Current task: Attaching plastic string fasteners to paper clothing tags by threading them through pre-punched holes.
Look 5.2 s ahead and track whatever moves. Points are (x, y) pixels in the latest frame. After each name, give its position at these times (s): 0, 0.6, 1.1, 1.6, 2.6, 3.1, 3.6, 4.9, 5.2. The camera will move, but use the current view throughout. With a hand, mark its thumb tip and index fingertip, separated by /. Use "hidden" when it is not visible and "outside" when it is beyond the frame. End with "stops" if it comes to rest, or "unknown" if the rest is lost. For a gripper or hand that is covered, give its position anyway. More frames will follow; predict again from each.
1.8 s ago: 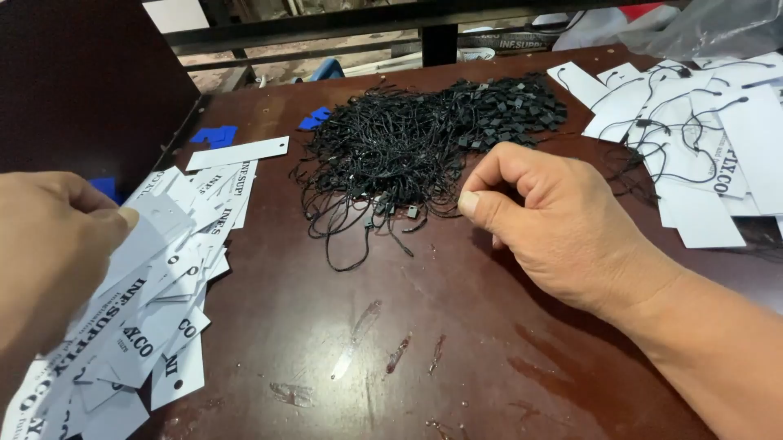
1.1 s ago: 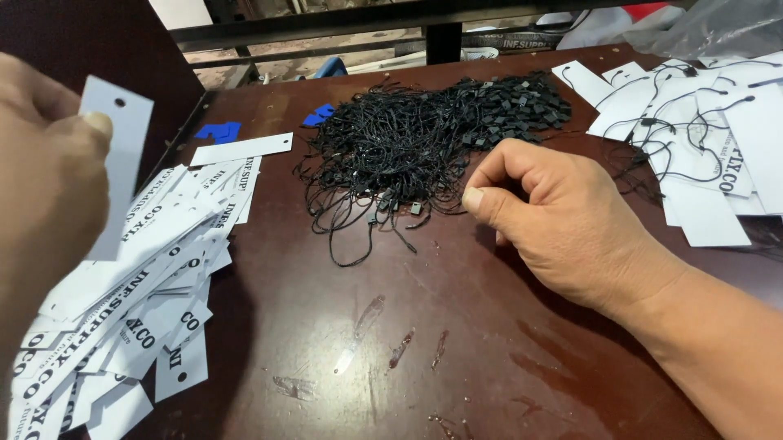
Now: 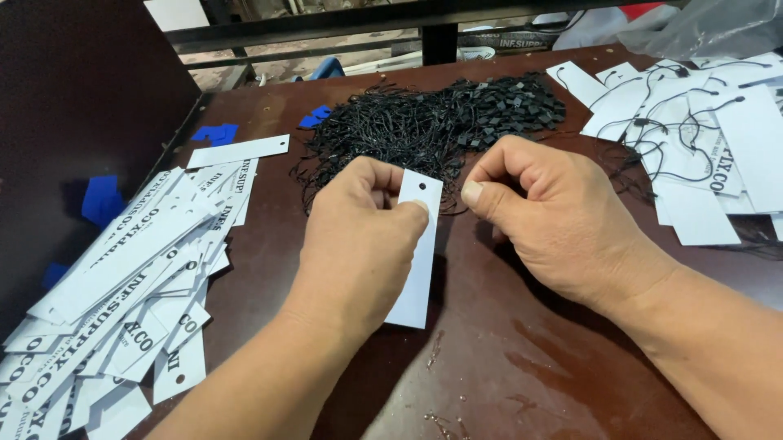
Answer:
white paper clothing tag: (416, 248) (451, 236) (452, 241) (445, 244) (459, 269) (463, 241) (477, 216) (544, 134) (627, 120)
black string fastener: (461, 199) (471, 183) (466, 185) (467, 190) (472, 197) (446, 188) (435, 163) (532, 133) (622, 85)
left hand: (409, 215)/(420, 201) (448, 204)/(458, 177) (465, 211)/(477, 174) (461, 203)/(477, 179) (456, 197)/(454, 216) (417, 179)/(419, 203) (357, 167)/(388, 159) (369, 194)/(352, 164) (396, 190)/(384, 175)
right hand: (468, 189)/(476, 210) (477, 181)/(479, 197) (478, 180)/(477, 198) (475, 187)/(471, 210) (467, 195)/(468, 220) (475, 192)/(469, 201) (499, 183)/(485, 167) (586, 101)/(596, 101) (669, 66)/(686, 48)

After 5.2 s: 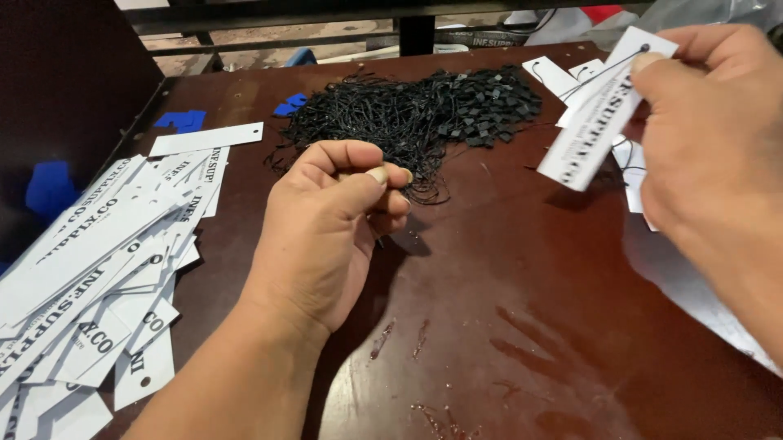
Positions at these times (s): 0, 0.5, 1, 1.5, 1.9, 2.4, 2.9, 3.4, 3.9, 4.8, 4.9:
white paper clothing tag: (606, 109) (642, 130) (682, 153) stops
black string fastener: (602, 73) (620, 101) (637, 129) stops
black string fastener: hidden hidden (391, 203) (395, 197) (424, 180) (414, 182) (416, 173) (413, 177) (440, 156) (437, 146) (429, 149)
left hand: (382, 175)/(370, 159) (382, 171)/(370, 160) (336, 159)/(318, 154) (369, 189)/(382, 192) (415, 203)/(431, 150) (409, 191)/(419, 174) (387, 179)/(403, 173) (399, 180)/(407, 164) (375, 177)/(381, 184) (349, 167)/(362, 167) (351, 166)/(364, 164)
right hand: (644, 57)/(661, 40) (665, 58)/(667, 24) (416, 215)/(397, 199) (407, 206)/(426, 208) (444, 169)/(441, 184) (427, 194)/(428, 181) (443, 170)/(438, 156) (416, 183)/(424, 199) (530, 120)/(530, 112) (603, 82)/(606, 72) (593, 90)/(595, 80)

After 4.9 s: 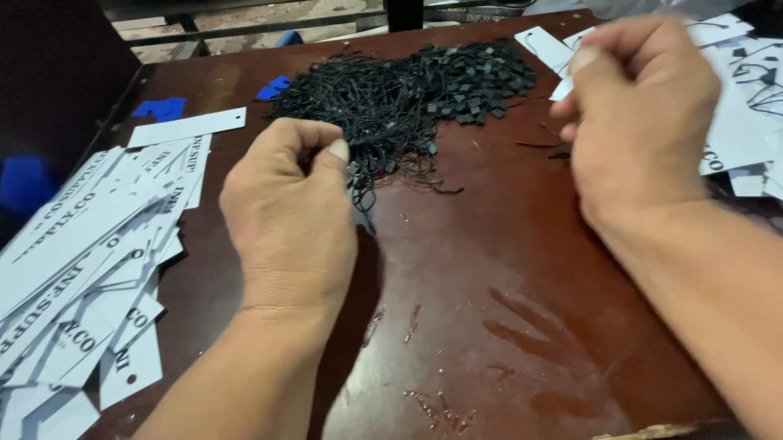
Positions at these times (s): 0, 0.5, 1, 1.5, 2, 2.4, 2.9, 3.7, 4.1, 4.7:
white paper clothing tag: hidden hidden (70, 241) (70, 241) (70, 241) (70, 241) (83, 232) (382, 194) (417, 203) (411, 232)
black string fastener: (416, 126) (419, 126) (402, 142) (413, 143) (408, 171) (363, 182) (365, 178) (432, 152) (435, 143) (420, 161)
left hand: (335, 146)/(348, 144) (347, 146)/(357, 156) (399, 154)/(396, 136) (400, 151)/(421, 128) (392, 166)/(412, 152) (305, 139)/(310, 119) (106, 195)/(82, 215) (364, 183)/(390, 147) (422, 183)/(440, 136) (411, 160)/(420, 164)
right hand: (588, 55)/(590, 44) (549, 79)/(547, 79) (417, 166)/(404, 152) (406, 197)/(411, 197) (409, 184)/(420, 200) (419, 175)/(427, 195) (424, 168)/(432, 190) (444, 143)/(445, 161) (444, 144)/(444, 167) (418, 167)/(432, 187)

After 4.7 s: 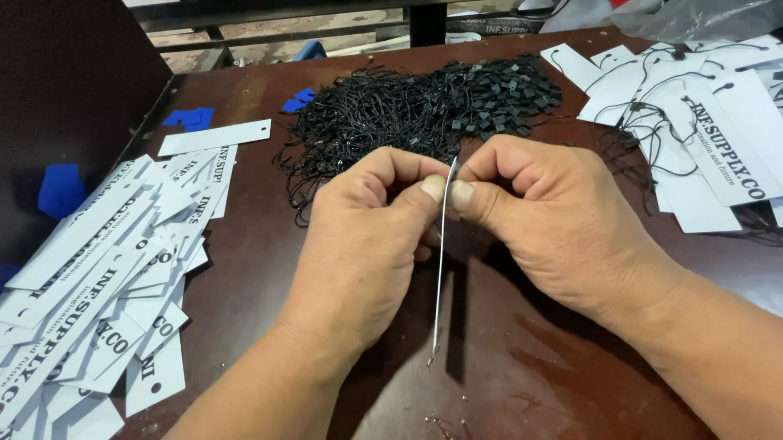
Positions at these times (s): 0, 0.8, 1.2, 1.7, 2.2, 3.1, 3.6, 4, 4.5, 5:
white paper clothing tag: (440, 257) (477, 269) (488, 263) (497, 186) (516, 169) (581, 116) (699, 142) stops
black string fastener: (449, 183) (450, 183) (451, 186) (459, 147) (460, 131) (574, 121) (679, 132) stops
left hand: (441, 183)/(450, 187) (427, 185)/(429, 203) (434, 185)/(433, 211) (384, 166)/(395, 172) (332, 151)/(314, 163) (403, 205)/(409, 205) (387, 198)/(399, 200) (395, 200)/(406, 205) (397, 200)/(406, 209) (400, 201)/(409, 212)
right hand: (447, 190)/(460, 210) (453, 205)/(452, 222) (469, 198)/(453, 216) (517, 136)/(511, 154) (551, 138)/(562, 159) (616, 82)/(628, 97) (726, 58)/(730, 21) (489, 182)/(477, 180) (467, 203)/(457, 175) (469, 202)/(463, 172)

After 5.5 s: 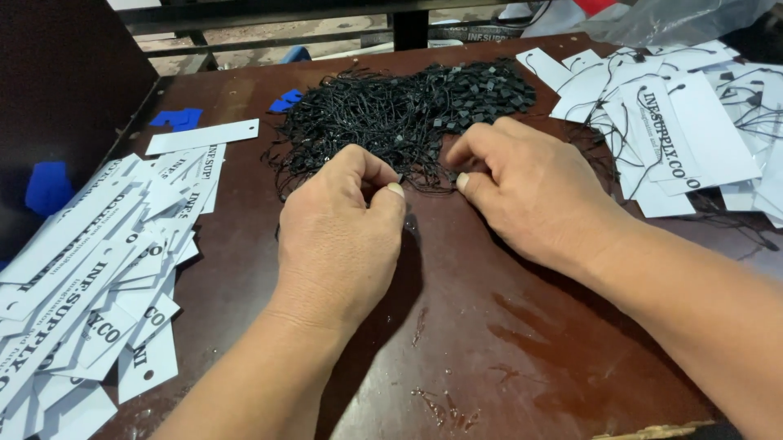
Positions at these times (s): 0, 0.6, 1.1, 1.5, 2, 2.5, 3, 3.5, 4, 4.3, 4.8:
black string fastener: (450, 178) (440, 191) (448, 185) (443, 184) (447, 192) (434, 156) (418, 162) (388, 198) (433, 182) stops
left hand: (387, 192)/(396, 200) (389, 194)/(395, 198) (427, 209)/(448, 149) (428, 219)/(441, 140) (452, 212)/(437, 204) (375, 161)/(380, 178) (367, 184)/(381, 173) (378, 177)/(391, 169) (424, 199)/(422, 186) (416, 195)/(424, 192) (430, 195)/(430, 184)
right hand: (465, 174)/(459, 173) (470, 179)/(469, 183) (482, 170)/(457, 174) (471, 180)/(450, 169) (467, 192)/(445, 182) (576, 109)/(560, 91) (604, 105)/(591, 78) (527, 136)/(501, 115) (437, 197)/(437, 199) (464, 176)/(456, 181) (443, 203)/(435, 184)

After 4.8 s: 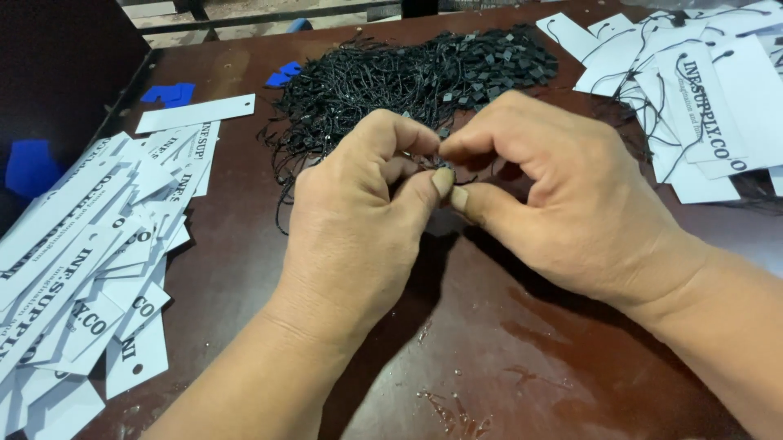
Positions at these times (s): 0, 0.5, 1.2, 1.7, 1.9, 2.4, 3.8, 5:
white paper clothing tag: hidden hidden hidden hidden hidden hidden (285, 139) (470, 217)
black string fastener: (440, 165) (452, 176) (395, 190) (393, 190) (391, 191) (392, 190) (401, 189) (471, 157)
left hand: (438, 179)/(438, 166) (443, 178)/(453, 146) (110, 187)/(58, 194) (105, 170)/(94, 164) (104, 179)/(105, 190) (29, 181)/(81, 193) (264, 160)/(277, 102) (461, 143)/(477, 148)
right hand: (452, 188)/(444, 165) (448, 202)/(448, 199) (468, 166)/(473, 187) (471, 168)/(472, 191) (469, 168)/(471, 191) (469, 169)/(470, 189) (470, 165)/(474, 187) (481, 151)/(485, 165)

